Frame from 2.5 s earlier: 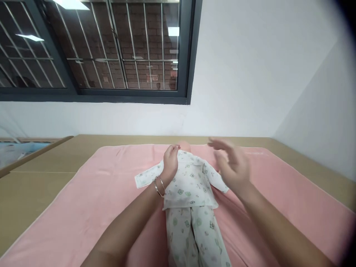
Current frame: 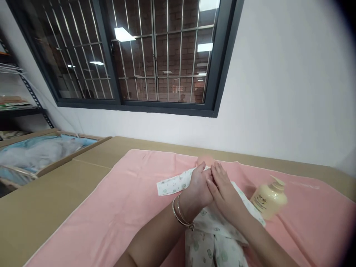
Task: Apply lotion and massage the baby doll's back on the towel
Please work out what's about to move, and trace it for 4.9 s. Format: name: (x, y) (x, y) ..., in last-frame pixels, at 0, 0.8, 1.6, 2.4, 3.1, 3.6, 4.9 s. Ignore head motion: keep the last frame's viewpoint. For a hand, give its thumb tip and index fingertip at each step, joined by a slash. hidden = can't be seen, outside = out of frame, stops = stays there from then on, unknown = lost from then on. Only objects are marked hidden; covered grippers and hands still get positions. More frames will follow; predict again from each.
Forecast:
left hand: (207, 163)/(224, 165) (216, 171)/(234, 170) (213, 170)/(225, 170) (199, 173)/(202, 168) (201, 175)/(204, 170) (205, 177)/(207, 172) (205, 176)/(203, 169)
right hand: (212, 179)/(214, 164) (215, 199)/(220, 171) (214, 228)/(217, 180) (213, 189)/(206, 179) (211, 179)/(212, 170) (213, 178)/(216, 175) (212, 177)/(214, 172)

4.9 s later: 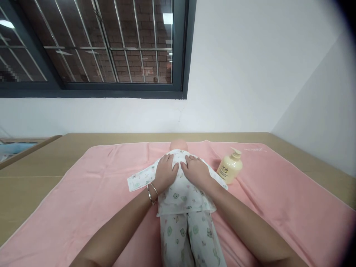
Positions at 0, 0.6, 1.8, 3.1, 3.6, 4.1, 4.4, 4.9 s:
left hand: (177, 163)/(175, 156) (177, 164)/(177, 160) (174, 164)/(174, 157) (172, 163)/(173, 156) (172, 163)/(173, 156) (171, 163)/(172, 155) (167, 162)/(169, 155) (170, 162)/(172, 157)

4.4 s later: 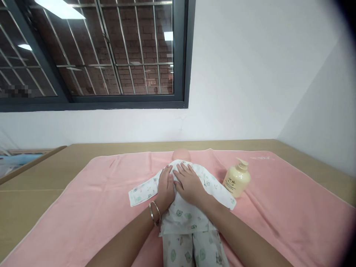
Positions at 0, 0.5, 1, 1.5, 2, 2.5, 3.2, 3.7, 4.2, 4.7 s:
yellow lotion pump bottle: (237, 179) (237, 179) (237, 179) (234, 188) (232, 189) (238, 182) stops
left hand: (170, 175)/(172, 166) (173, 174)/(176, 168) (168, 172)/(170, 164) (208, 148)/(220, 150) (205, 151)/(218, 154) (183, 162)/(198, 164) (196, 182)/(204, 170) (169, 167)/(173, 160) (170, 172)/(181, 161) (174, 159)/(178, 157)
right hand: (176, 181)/(172, 171) (177, 183)/(178, 169) (193, 186)/(188, 171) (231, 171)/(232, 157) (233, 170)/(233, 157) (195, 173)/(197, 152) (194, 182)/(193, 157) (178, 210)/(179, 176) (179, 233)/(181, 182) (179, 178)/(177, 167)

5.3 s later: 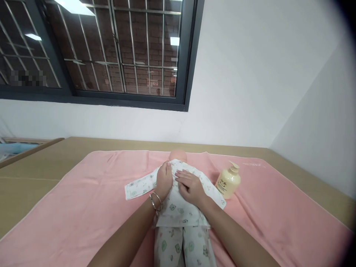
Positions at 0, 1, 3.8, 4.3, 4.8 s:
left hand: (170, 164)/(174, 166) (167, 163)/(171, 162) (174, 173)/(175, 167) stops
right hand: (180, 183)/(173, 180) (172, 180)/(170, 169) (176, 183)/(170, 173) (179, 170)/(180, 162) (183, 170)/(185, 163)

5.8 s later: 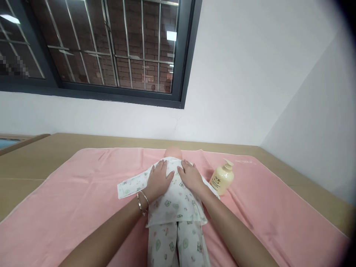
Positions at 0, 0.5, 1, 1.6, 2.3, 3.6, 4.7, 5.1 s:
left hand: (172, 171)/(169, 162) (171, 172)/(170, 166) (171, 172)/(170, 164) (170, 176)/(172, 168) (169, 169)/(168, 162) (170, 171)/(169, 163) (171, 174)/(172, 169) (171, 176)/(173, 178)
right hand: (179, 167)/(181, 162) (177, 171)/(177, 165) (176, 173)/(178, 163) (177, 174)/(173, 168) (176, 168)/(176, 161) (177, 171)/(178, 162) (178, 173)/(175, 167) (176, 177)/(172, 172)

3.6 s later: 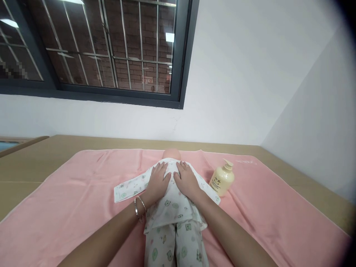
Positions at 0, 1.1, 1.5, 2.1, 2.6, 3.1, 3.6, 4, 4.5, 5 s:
left hand: (169, 172)/(168, 164) (169, 175)/(170, 171) (170, 177)/(172, 179) (170, 177)/(172, 180) (169, 174)/(169, 166) (168, 174)/(169, 166) (168, 174)/(169, 166) (166, 174)/(165, 162) stops
right hand: (176, 172)/(177, 163) (177, 175)/(174, 168) (175, 179)/(171, 173) (176, 177)/(172, 173) (175, 172)/(178, 163) unknown

